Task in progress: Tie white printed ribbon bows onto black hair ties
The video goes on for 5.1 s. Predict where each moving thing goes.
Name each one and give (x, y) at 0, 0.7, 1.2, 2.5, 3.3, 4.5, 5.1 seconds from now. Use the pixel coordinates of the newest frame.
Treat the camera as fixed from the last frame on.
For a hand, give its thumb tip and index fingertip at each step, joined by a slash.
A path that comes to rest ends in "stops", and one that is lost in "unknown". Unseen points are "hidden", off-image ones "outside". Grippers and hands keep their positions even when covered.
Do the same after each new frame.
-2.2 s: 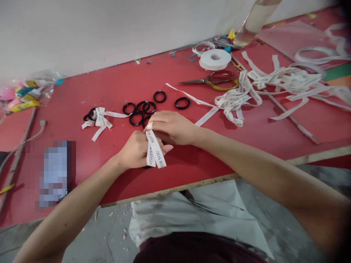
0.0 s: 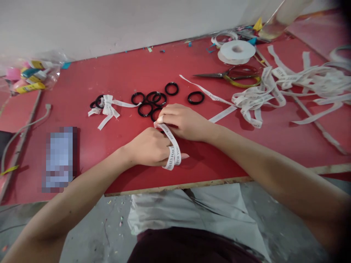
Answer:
white printed ribbon strip: (172, 146) (168, 147) (138, 122) (158, 120) (148, 113) (162, 118) (164, 120)
left hand: (187, 158)/(166, 155) (185, 155)/(172, 155) (130, 91)/(167, 146) (173, 117)/(176, 102) (152, 96)/(162, 89) (179, 126)/(177, 132) (181, 128)/(181, 140)
right hand: (159, 126)/(157, 127) (158, 127)/(155, 129) (161, 117)/(165, 123) (159, 119)/(156, 117) (156, 122)/(161, 130) (182, 98)/(184, 109) (179, 96)/(178, 107)

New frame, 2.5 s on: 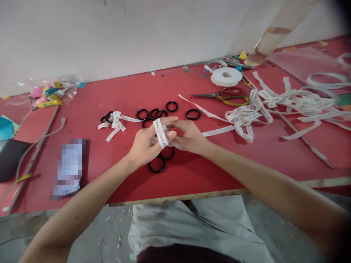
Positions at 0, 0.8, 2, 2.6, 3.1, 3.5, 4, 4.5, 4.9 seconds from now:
white printed ribbon strip: (161, 134) (153, 129) (165, 133) (166, 135) (164, 137) (166, 134) stops
left hand: (174, 133)/(176, 120) (156, 116)/(165, 109) (179, 141)/(178, 145) (180, 143)/(181, 153) (178, 141)/(180, 157) (176, 139)/(173, 165) (180, 145)/(173, 164) (182, 145)/(174, 162) (180, 146)/(167, 163)
right hand: (162, 134)/(159, 131) (159, 137)/(163, 143) (180, 119)/(183, 127) (178, 117)/(178, 125) (174, 124)/(171, 127) (177, 123)/(172, 125) (171, 126)/(162, 120) (170, 122)/(162, 116) (167, 125)/(158, 121)

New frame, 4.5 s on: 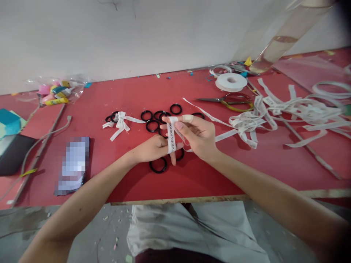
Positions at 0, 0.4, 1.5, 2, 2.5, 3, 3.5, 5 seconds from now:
white printed ribbon strip: (171, 135) (170, 136) (166, 142) (160, 145) (161, 147) (177, 162) (176, 160) (175, 159)
left hand: (186, 147)/(177, 164) (184, 148)/(170, 165) (182, 149)/(178, 159) (175, 149)/(176, 156) (175, 151)/(173, 158) (189, 173)/(173, 168) (188, 170)/(172, 166) (184, 161)/(169, 163)
right hand: (176, 124)/(168, 118) (172, 127)/(163, 122) (169, 128)/(161, 127) (165, 136)/(157, 121) (164, 140)/(157, 137) (164, 139)/(155, 133) (164, 137)/(158, 133) (173, 152)/(166, 148)

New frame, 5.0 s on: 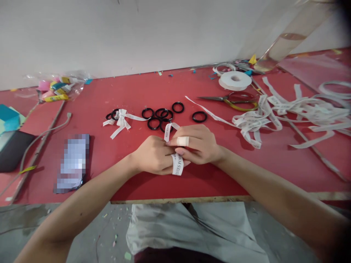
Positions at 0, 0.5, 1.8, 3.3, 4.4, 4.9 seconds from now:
white printed ribbon strip: (177, 159) (175, 156) (179, 163) (180, 161) (183, 162) (183, 163)
left hand: (187, 160)/(171, 162) (188, 160)/(168, 160) (182, 160)/(167, 161) (178, 157)/(166, 161) (175, 158)/(166, 162) (174, 157)/(167, 161)
right hand: (175, 151)/(168, 147) (178, 147)/(167, 144) (167, 142)/(165, 145) stops

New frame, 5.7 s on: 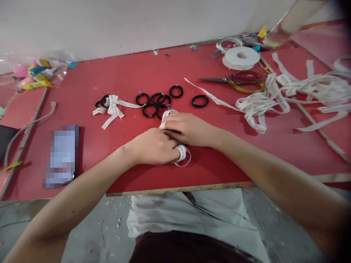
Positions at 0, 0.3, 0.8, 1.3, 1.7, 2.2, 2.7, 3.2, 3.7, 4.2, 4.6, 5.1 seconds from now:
white printed ribbon strip: (182, 152) (181, 151) (181, 152) (181, 151) (182, 151) (182, 151) (181, 152) (181, 152) (181, 153) (177, 150) (154, 127) (162, 128)
left hand: (172, 146)/(166, 151) (173, 146)/(165, 151) (173, 146)/(165, 151) (172, 146)/(165, 150) (172, 146)/(166, 151) (172, 147)/(165, 150) (173, 146)/(166, 150) (172, 146)/(165, 151) (177, 148)/(166, 151) (188, 162)/(177, 146) (145, 109)/(165, 130) (179, 137)/(176, 119)
right hand: (162, 132)/(162, 135) (162, 132)/(161, 135) (163, 132)/(161, 134) (163, 132)/(161, 134) (163, 132)/(161, 134) (163, 132)/(161, 135) (163, 132)/(160, 135) (163, 132)/(161, 134) (163, 132)/(161, 135) (164, 132)/(162, 136) (162, 132)/(160, 135) (174, 133)/(164, 134)

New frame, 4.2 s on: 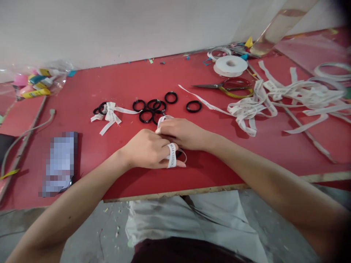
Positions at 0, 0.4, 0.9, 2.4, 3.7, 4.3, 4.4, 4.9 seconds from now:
white printed ribbon strip: (172, 154) (150, 132) (157, 134) (143, 120) (159, 132) (163, 121) (162, 121) (158, 133)
left hand: (183, 166)/(172, 150) (139, 118)/(159, 136) (173, 143)/(170, 126) (149, 126)/(164, 108) (166, 135)/(152, 139) (172, 142)/(155, 142) (173, 143)/(157, 141) (175, 155)/(155, 148)
right hand: (160, 137)/(159, 140) (158, 137)/(157, 140) (168, 138)/(159, 139) (165, 125)/(161, 124) (165, 134)/(162, 138) (166, 132)/(158, 132) (168, 129)/(158, 126) (170, 131)/(154, 127)

